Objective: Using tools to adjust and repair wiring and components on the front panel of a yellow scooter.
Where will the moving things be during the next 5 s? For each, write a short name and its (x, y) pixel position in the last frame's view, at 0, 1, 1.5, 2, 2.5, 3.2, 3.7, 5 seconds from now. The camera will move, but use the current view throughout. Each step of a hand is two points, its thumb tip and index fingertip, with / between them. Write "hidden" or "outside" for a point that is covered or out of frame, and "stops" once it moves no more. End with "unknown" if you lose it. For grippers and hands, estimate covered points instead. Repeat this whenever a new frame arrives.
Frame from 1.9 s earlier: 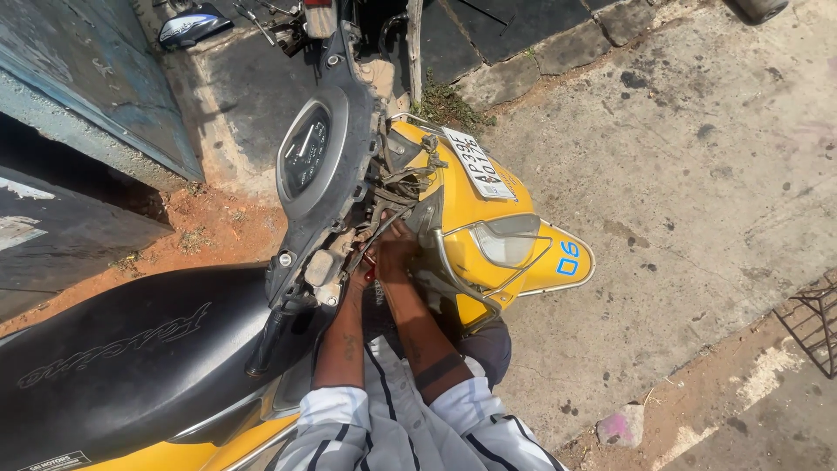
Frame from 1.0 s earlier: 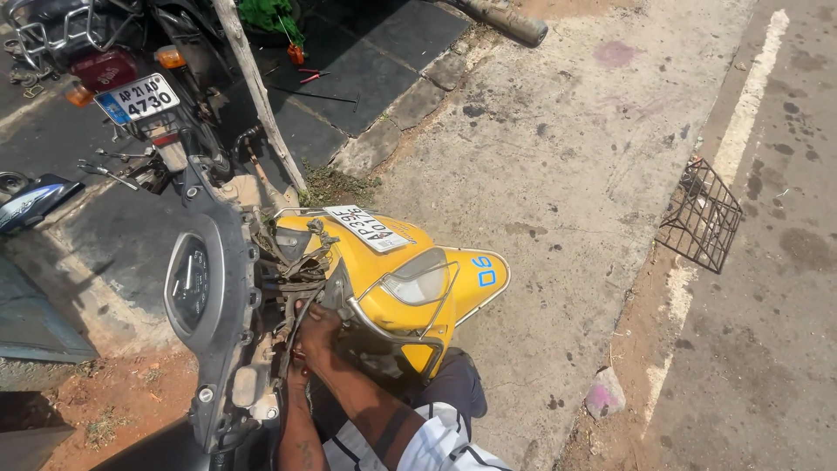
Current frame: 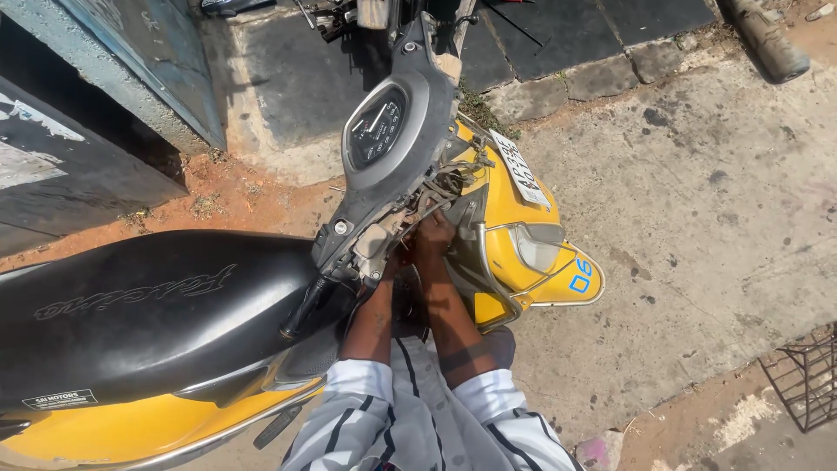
orange-handled screwdriver: hidden hidden hidden hidden hidden (404, 274) (507, 261) (452, 215)
left hand: (403, 210)/(412, 212) (406, 229)/(416, 226) (398, 219)/(406, 213) (406, 220)/(406, 207) (396, 214)/(411, 212) (405, 261)/(420, 264) (411, 244)/(417, 247) (416, 233)/(410, 230)
right hand: (423, 205)/(419, 199) (419, 207)/(407, 204) (431, 199)/(418, 200) (433, 185)/(422, 185) (423, 199)/(416, 201) (407, 257)/(414, 233) (524, 282)/(517, 260) (484, 228)/(460, 208)

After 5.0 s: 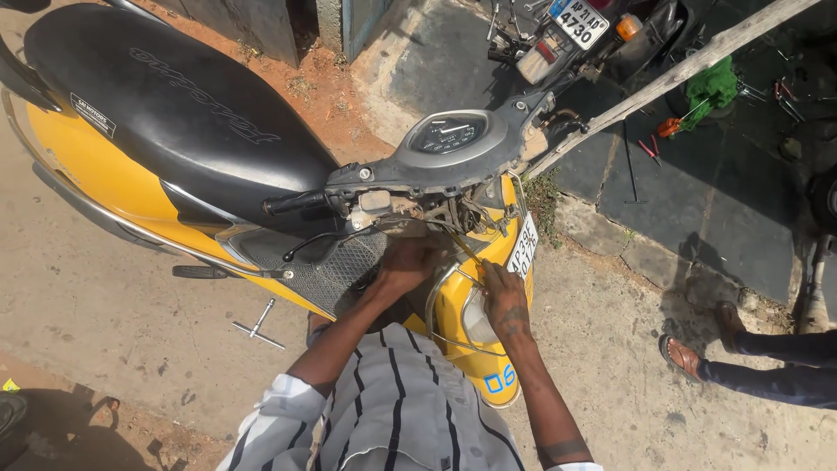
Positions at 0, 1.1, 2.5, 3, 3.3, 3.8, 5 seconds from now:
orange-handled screwdriver: (476, 260) (534, 385) (518, 252) (507, 245) (511, 248) (515, 244) (513, 241)
scooter handlebar with speedometer: (452, 145) (477, 171) (420, 149) stops
left hand: (440, 249)/(437, 244) (339, 262)/(326, 288) (488, 275)/(480, 269) (443, 241)/(456, 242) (449, 231)/(453, 234) (450, 235)/(453, 247) (455, 237)/(459, 244)
right hand: (490, 290)/(486, 261) (536, 409)/(542, 388) (535, 263)/(525, 245) (523, 254)/(512, 238) (530, 252)/(518, 237) stops

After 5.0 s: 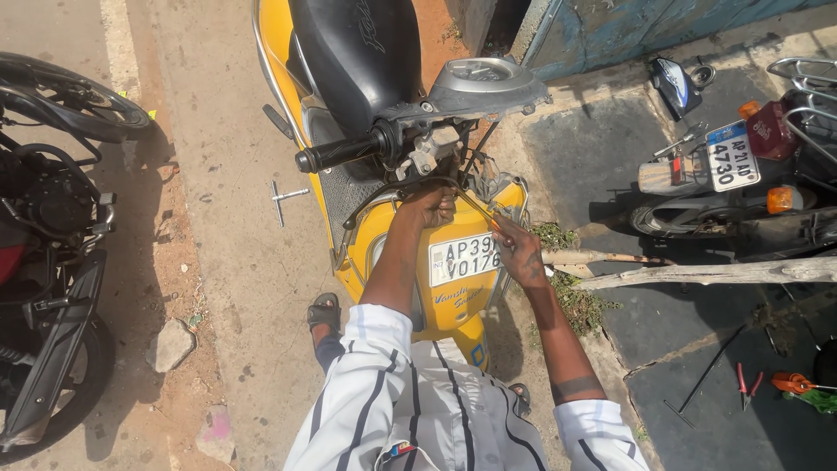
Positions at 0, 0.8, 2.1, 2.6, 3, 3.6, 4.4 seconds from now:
orange-handled screwdriver: (487, 216) (485, 212) (477, 205) (489, 213) (498, 211) (503, 215) (519, 237)
left hand: (454, 189)/(449, 193) (454, 185)/(451, 190) (454, 192)/(450, 194) (459, 196)/(455, 200) (466, 198)/(461, 198) (461, 187)/(461, 192) (442, 144)/(452, 151)
right hand: (497, 235)/(497, 215) (502, 230)/(497, 215) (499, 242)/(488, 215) (504, 234)/(494, 221) (505, 222)/(508, 209) (526, 204)/(522, 215) (549, 251)/(532, 255)

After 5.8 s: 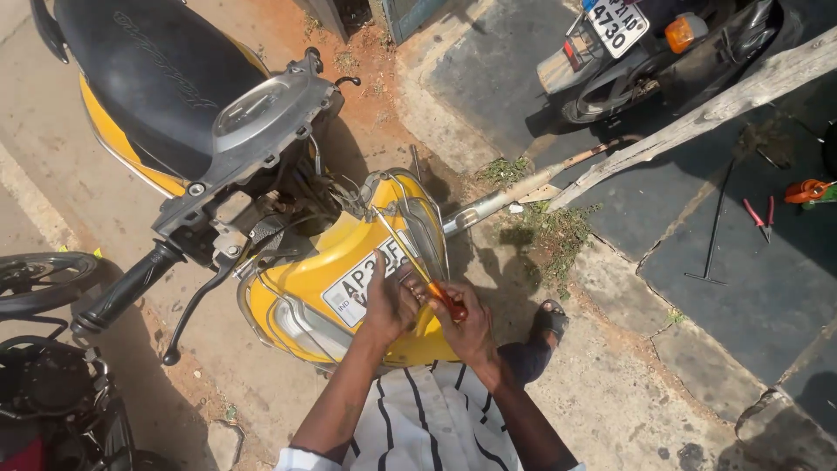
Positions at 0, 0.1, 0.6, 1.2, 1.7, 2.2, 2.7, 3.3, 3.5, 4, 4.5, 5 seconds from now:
orange-handled screwdriver: (422, 272) (406, 287) (431, 311) (180, 334) (69, 225) (66, 209) (64, 140) (117, 233) (234, 272) (299, 214) (276, 238) (289, 243)
scooter handlebar with speedometer: (265, 120) (265, 120) (265, 120) (265, 120) (268, 119) (264, 115) (278, 129) (250, 136) stops
left hand: (377, 249)/(421, 261) (405, 257)/(448, 261) (434, 284)/(471, 278) (161, 286)/(176, 293) (48, 196)/(60, 232) (43, 178)/(57, 210) (53, 117)/(75, 141) (106, 215)/(124, 232) (252, 239)/(240, 246) (316, 221)/(294, 212) (275, 224)/(266, 217) (285, 223)/(280, 221)
right hand: (440, 295)/(449, 284) (415, 326)/(429, 289) (464, 322)/(464, 304) (455, 271)/(449, 261) (344, 229)/(347, 225) (282, 265)/(283, 257) (266, 282)/(268, 270) (275, 297)/(275, 287) (285, 306)/(283, 294) (363, 247)/(358, 243) (322, 223)/(334, 210) (330, 212)/(337, 203)

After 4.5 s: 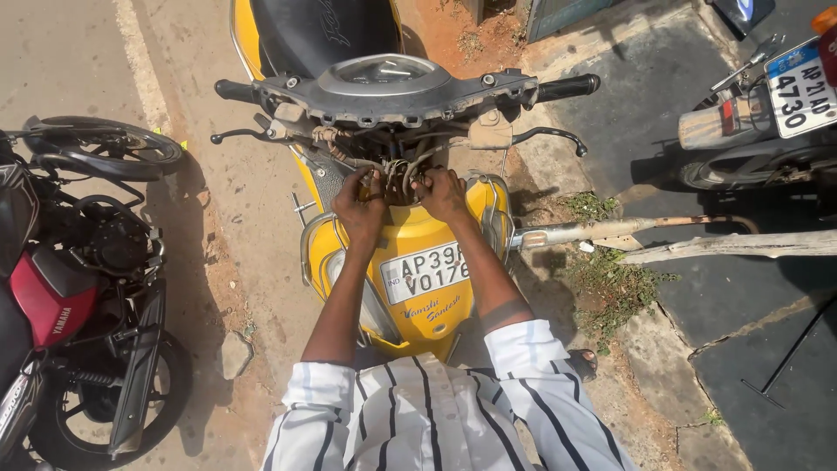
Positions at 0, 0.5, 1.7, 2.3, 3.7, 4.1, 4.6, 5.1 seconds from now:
orange-handled screwdriver: (371, 191) (383, 200) (399, 163) (414, 168) (443, 245) (434, 237) (427, 231) (417, 228)
left hand: (376, 176)/(369, 168) (386, 179)/(382, 175) (421, 168)/(399, 166) (424, 169)/(407, 172) (424, 179)/(409, 174) (420, 185)/(409, 165) (419, 176)/(416, 167) (423, 166)/(411, 166)
right hand: (412, 189)/(427, 180) (421, 181)/(431, 174) (423, 187)/(425, 183) (427, 181)/(423, 181) (437, 268)/(447, 251) (429, 256)/(441, 239) (418, 257)/(434, 234) (408, 256)/(423, 231)

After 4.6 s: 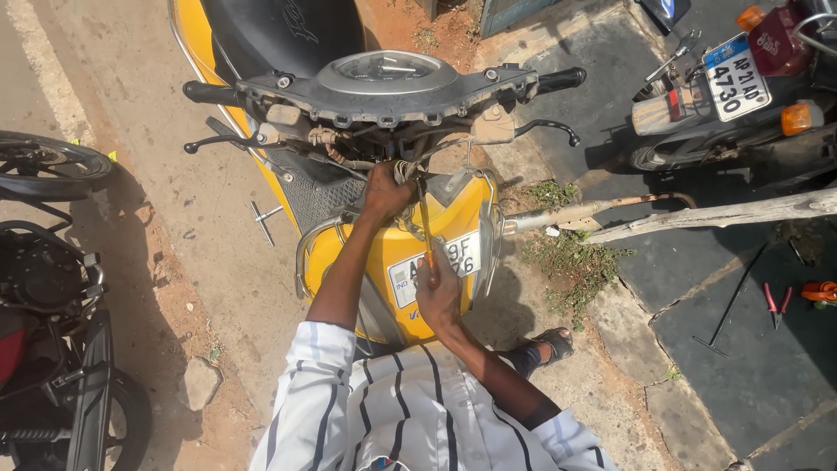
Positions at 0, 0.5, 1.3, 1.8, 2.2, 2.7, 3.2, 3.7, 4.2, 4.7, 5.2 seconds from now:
orange-handled screwdriver: (428, 235) (418, 234) (423, 227) (423, 233) (433, 249) (434, 267) (435, 262) (430, 256) (443, 228) (440, 210) (443, 181)
left hand: (412, 181)/(406, 172) (415, 171)/(400, 172) (423, 170)/(413, 173) (408, 178)/(403, 174) (420, 253)/(430, 225) (452, 266)/(441, 251) (450, 271)/(447, 250) (433, 259)/(448, 230) (416, 238)/(446, 205) (443, 226)/(447, 198) (442, 206)/(442, 183)
right hand: (422, 263)/(434, 238) (413, 263)/(425, 236) (411, 251)/(423, 234) (422, 252)/(427, 235) (430, 248)/(440, 237) (489, 360)/(531, 302) (463, 307)/(495, 273) (433, 250)/(452, 246) (450, 243)/(458, 233) (440, 215)/(448, 208) (435, 167)/(463, 181)

